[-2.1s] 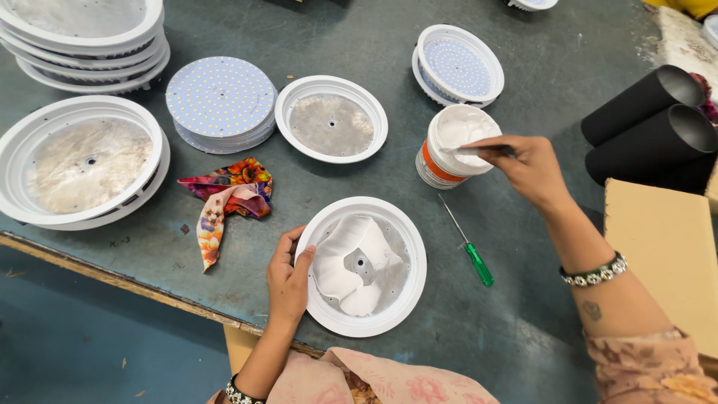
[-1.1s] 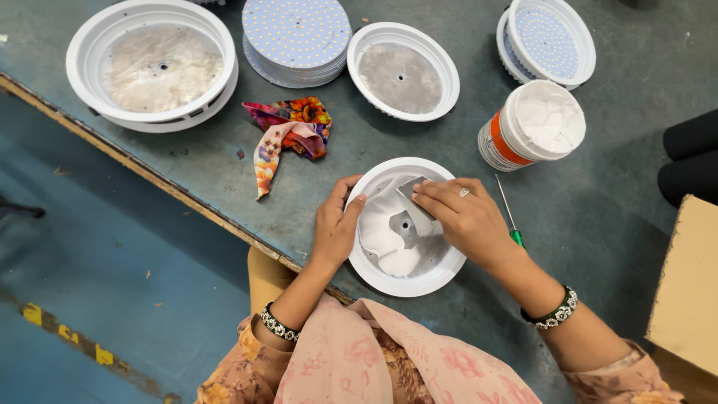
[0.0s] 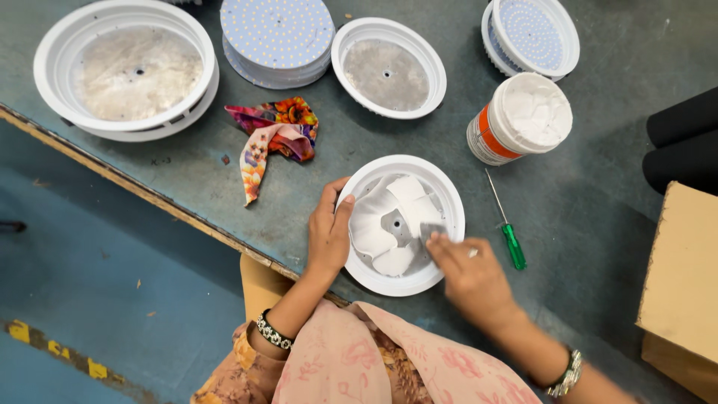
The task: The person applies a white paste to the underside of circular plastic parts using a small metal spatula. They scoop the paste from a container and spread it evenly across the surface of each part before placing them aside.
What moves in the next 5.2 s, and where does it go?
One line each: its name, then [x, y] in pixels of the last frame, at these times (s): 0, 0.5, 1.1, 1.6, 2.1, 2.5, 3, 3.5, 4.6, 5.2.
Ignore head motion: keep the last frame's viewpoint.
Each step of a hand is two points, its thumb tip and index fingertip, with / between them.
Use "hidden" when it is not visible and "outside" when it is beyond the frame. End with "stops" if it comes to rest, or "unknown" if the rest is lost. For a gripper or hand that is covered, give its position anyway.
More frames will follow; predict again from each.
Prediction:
small metal spatula: [433, 233] [417, 184] [430, 235] [425, 196] [416, 183] [428, 220] [427, 194] [417, 187] [400, 163] [375, 239]
left hand: [349, 197]/[352, 183] [362, 212]/[345, 191] [354, 198]/[351, 186] [353, 199]/[350, 187] [353, 200]/[351, 188] [350, 200]/[349, 187] [352, 200]/[351, 186] [353, 195]/[353, 186] [349, 198]/[353, 179] [343, 192]/[352, 177]
right hand: [452, 263]/[429, 240] [446, 200]/[420, 185] [460, 246]/[434, 232] [445, 218]/[422, 202] [440, 198]/[419, 183] [457, 224]/[428, 218] [453, 207]/[432, 196] [442, 200]/[422, 186] [401, 168]/[406, 163] [400, 254]/[366, 245]

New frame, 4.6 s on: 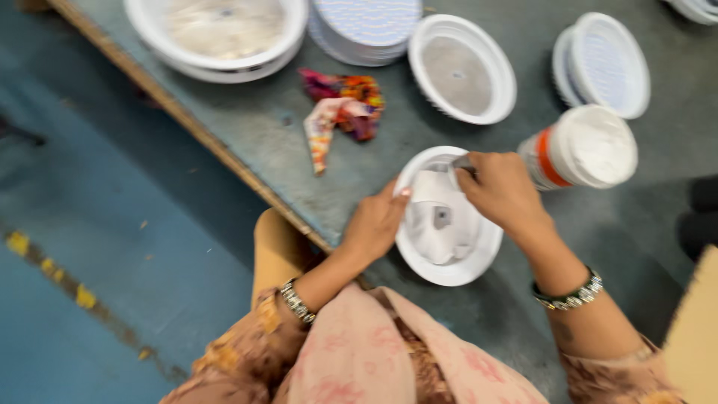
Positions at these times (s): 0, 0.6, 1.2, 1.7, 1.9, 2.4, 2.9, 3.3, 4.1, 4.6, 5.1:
small metal spatula: [462, 166] [422, 235] [462, 185] [436, 248] [453, 214] [446, 256] [461, 197] [455, 243] [461, 215] [428, 235] [443, 245]
right hand: [463, 170]/[467, 167] [444, 255]/[412, 239] [486, 204]/[469, 189] [461, 273]/[435, 251] [484, 233]/[455, 216] [467, 276]/[444, 257] [486, 214]/[463, 201] [475, 272]/[456, 250] [481, 234]/[471, 219] [450, 265]/[429, 242] [462, 274]/[444, 252]

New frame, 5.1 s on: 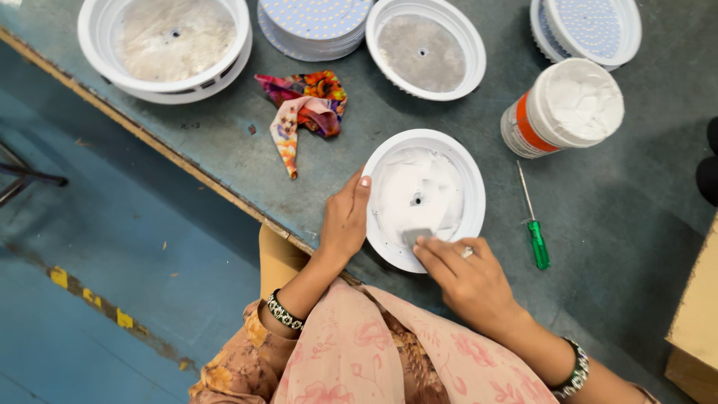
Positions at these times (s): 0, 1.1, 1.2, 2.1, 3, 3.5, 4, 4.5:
small metal spatula: [418, 238] [588, 240] [584, 240] [588, 240] [558, 245] [663, 182] [608, 106] [664, 100]
round white lamp housing: [422, 201] [457, 213] stops
round LED board with metal back: [315, 10] [315, 10] [315, 10] [315, 10] [326, 6] outside [345, 180] [378, 173]
stack of two assembled LED lamps: [587, 26] [587, 26] [569, 33] outside stops
left hand: [363, 179]/[371, 165] [556, 6]/[530, 4] [536, 10]/[522, 11] outside [358, 76]/outside [207, 25]/outside [303, 183]/[337, 165] [341, 164]/[374, 151]
right hand: [442, 265]/[419, 245] [605, 252]/[605, 248] [599, 250]/[599, 249] [602, 249]/[605, 244] [578, 252]/[580, 248] [686, 193]/[684, 176] [617, 103]/[597, 92] [673, 111]/[662, 96]

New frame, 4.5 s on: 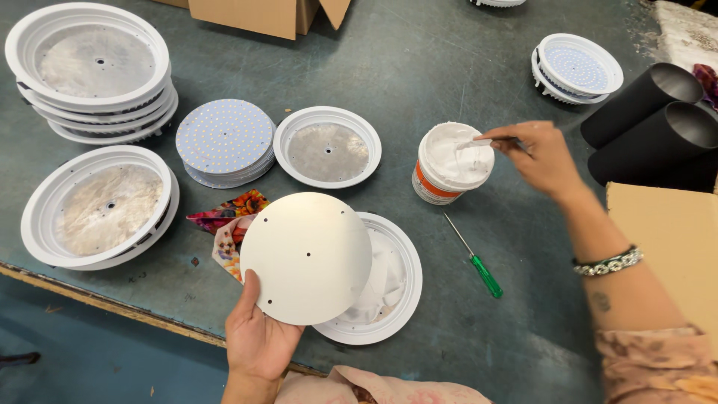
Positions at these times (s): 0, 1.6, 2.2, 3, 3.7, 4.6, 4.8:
small metal spatula: [485, 141] hidden [321, 287] [331, 281] [334, 267] [355, 289] [344, 255]
round LED board with metal back: [306, 258] [318, 276] [296, 272] [314, 263] [317, 261] [308, 258] [319, 261]
left hand: [248, 273]/[279, 249] [271, 281]/[311, 256] [251, 282]/[296, 252] [286, 271]/[325, 248] [298, 267]/[322, 242] [273, 257]/[314, 235] [285, 262]/[328, 241]

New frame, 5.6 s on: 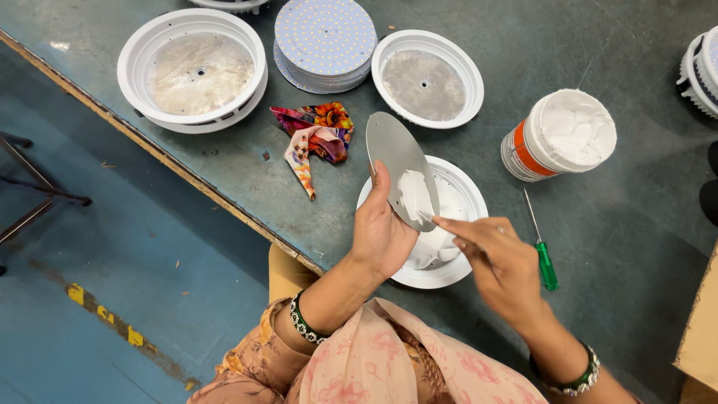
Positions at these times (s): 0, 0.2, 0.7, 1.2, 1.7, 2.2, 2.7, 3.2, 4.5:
small metal spatula: [433, 219] [437, 230] [426, 141] [411, 162] [388, 219] [405, 184] [422, 151] [374, 186] [436, 188]
round LED board with metal back: [403, 172] [408, 173] [417, 187] [411, 189] [398, 182] [405, 184] [414, 190] [402, 192] [406, 196]
left hand: [374, 165]/[408, 150] [377, 169]/[410, 153] [388, 190]/[422, 169] [389, 182]/[415, 160] [352, 167]/[408, 166] [360, 170]/[412, 163] [374, 174]/[425, 166] [342, 163]/[412, 168] [349, 178]/[411, 170]
right hand: [459, 243]/[444, 222] [467, 245]/[452, 224] [463, 164]/[446, 140] [434, 182]/[419, 161] [420, 237]/[397, 214] [445, 202]/[419, 179] [436, 164]/[424, 141] [402, 210]/[384, 192] [465, 206]/[449, 191]

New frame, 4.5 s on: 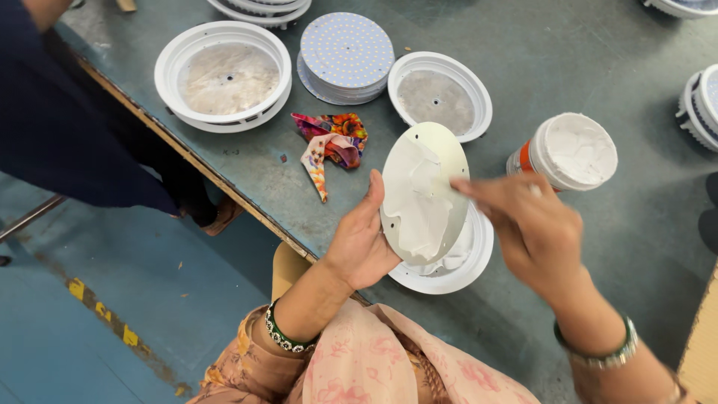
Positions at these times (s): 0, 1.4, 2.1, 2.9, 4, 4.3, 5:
small metal spatula: [455, 185] [476, 187] [445, 163] [452, 176] [472, 196] [451, 160] [457, 150]
round LED board with metal back: [424, 194] [424, 192] [436, 208] [428, 207] [416, 170] [424, 181] [427, 188]
left hand: [373, 173]/[430, 171] [374, 171]/[428, 168] [394, 188]/[441, 182] [372, 174]/[424, 176] [358, 148]/[407, 142] [370, 155]/[419, 153] [369, 162]/[417, 157]
right hand: [481, 205]/[468, 187] [503, 208]/[489, 188] [467, 185]/[457, 162] [475, 191]/[462, 185] [499, 219]/[486, 206] [478, 172]/[461, 158] [483, 165]/[472, 152]

